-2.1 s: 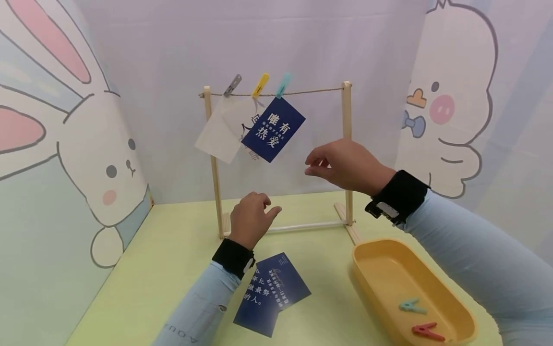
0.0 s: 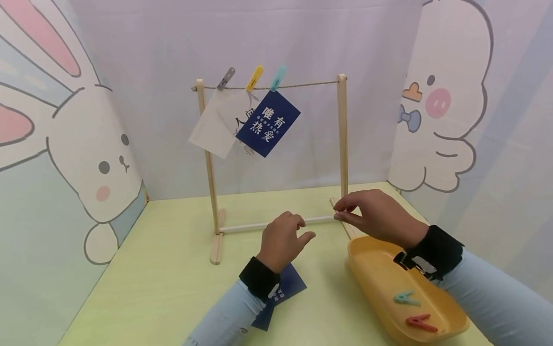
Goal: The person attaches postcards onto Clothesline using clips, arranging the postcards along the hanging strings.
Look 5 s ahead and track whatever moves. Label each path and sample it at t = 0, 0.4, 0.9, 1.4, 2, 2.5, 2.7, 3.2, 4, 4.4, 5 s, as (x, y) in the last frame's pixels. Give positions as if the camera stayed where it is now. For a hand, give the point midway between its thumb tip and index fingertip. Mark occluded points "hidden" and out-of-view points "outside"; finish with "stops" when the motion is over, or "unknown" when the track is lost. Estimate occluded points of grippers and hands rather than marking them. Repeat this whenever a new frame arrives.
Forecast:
left hand: (313, 231) (319, 238) (329, 246) (337, 252) (349, 259) (357, 266) (357, 265) (359, 270) stops
right hand: (339, 216) (341, 222) (351, 231) (358, 240) (367, 252) (374, 264) (377, 268) (382, 274) (390, 277) (394, 287) (399, 291)

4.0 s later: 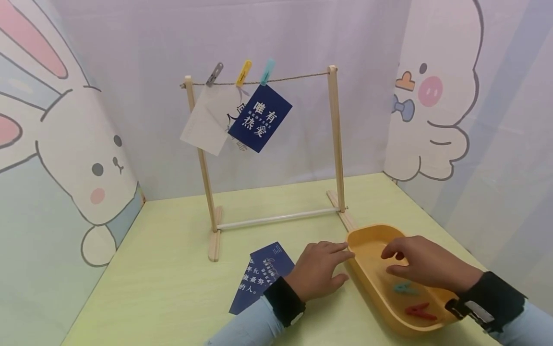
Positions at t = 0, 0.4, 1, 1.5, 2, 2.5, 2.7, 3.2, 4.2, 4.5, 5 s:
teal clothespin: (404, 288) (404, 288) (404, 288) (404, 288) (402, 284) (401, 283) (401, 283) (400, 283) (395, 266) stops
right hand: (386, 267) (391, 277) (395, 280) (399, 283) (397, 285) (397, 285) (399, 285) (400, 284) (395, 274) stops

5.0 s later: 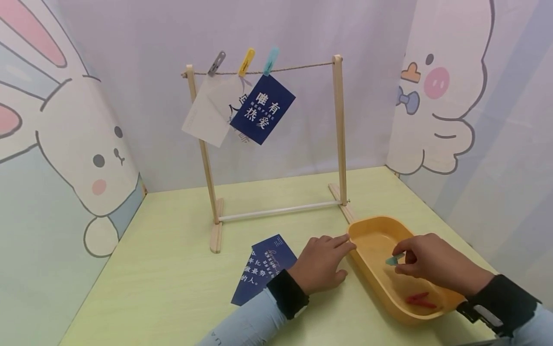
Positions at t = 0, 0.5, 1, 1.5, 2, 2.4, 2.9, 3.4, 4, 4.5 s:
teal clothespin: (396, 259) (391, 255) (389, 253) (389, 250) (384, 245) (385, 245) (385, 246) (384, 245) (382, 238) (382, 236)
navy postcard with small white text: (276, 259) (276, 259) (276, 259) (276, 259) (276, 259) (276, 259) (280, 263) (280, 262) (284, 259) (288, 255)
left hand: (354, 257) (353, 257) (338, 244) (314, 236) (287, 250) (280, 252) (277, 252) (278, 251) (282, 244) (279, 229)
right hand: (395, 268) (396, 259) (394, 265) (394, 259) (389, 252) (389, 252) (390, 254) (388, 252) (384, 245) (386, 242)

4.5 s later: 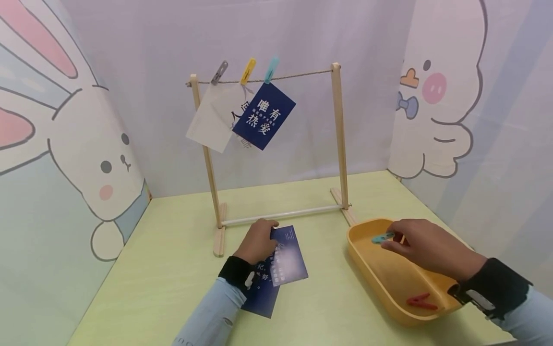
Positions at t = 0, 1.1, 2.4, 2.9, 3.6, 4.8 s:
teal clothespin: (383, 238) (382, 230) (373, 218) (368, 216) (363, 206) (353, 181)
navy postcard with small white text: (288, 256) (297, 235) (290, 212) (283, 208) (287, 194) (289, 172)
left hand: (281, 232) (292, 223) (286, 206) (284, 203) (287, 190) (284, 169)
right hand: (386, 244) (385, 238) (377, 226) (372, 224) (369, 215) (359, 190)

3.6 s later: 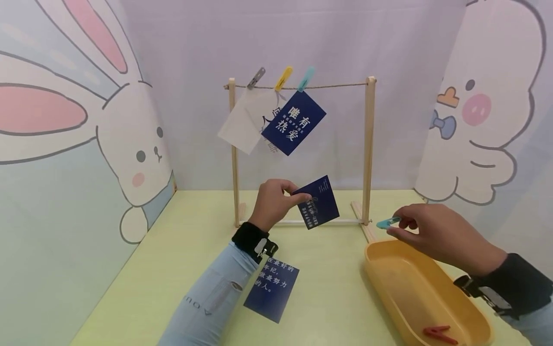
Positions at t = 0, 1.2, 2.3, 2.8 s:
teal clothespin: (387, 223) (379, 196) (370, 174) (367, 159)
navy postcard with small white text: (316, 202) (318, 181) (320, 165) (315, 151)
left hand: (309, 197) (308, 176) (305, 164) (307, 150)
right hand: (393, 232) (384, 206) (377, 183) (373, 168)

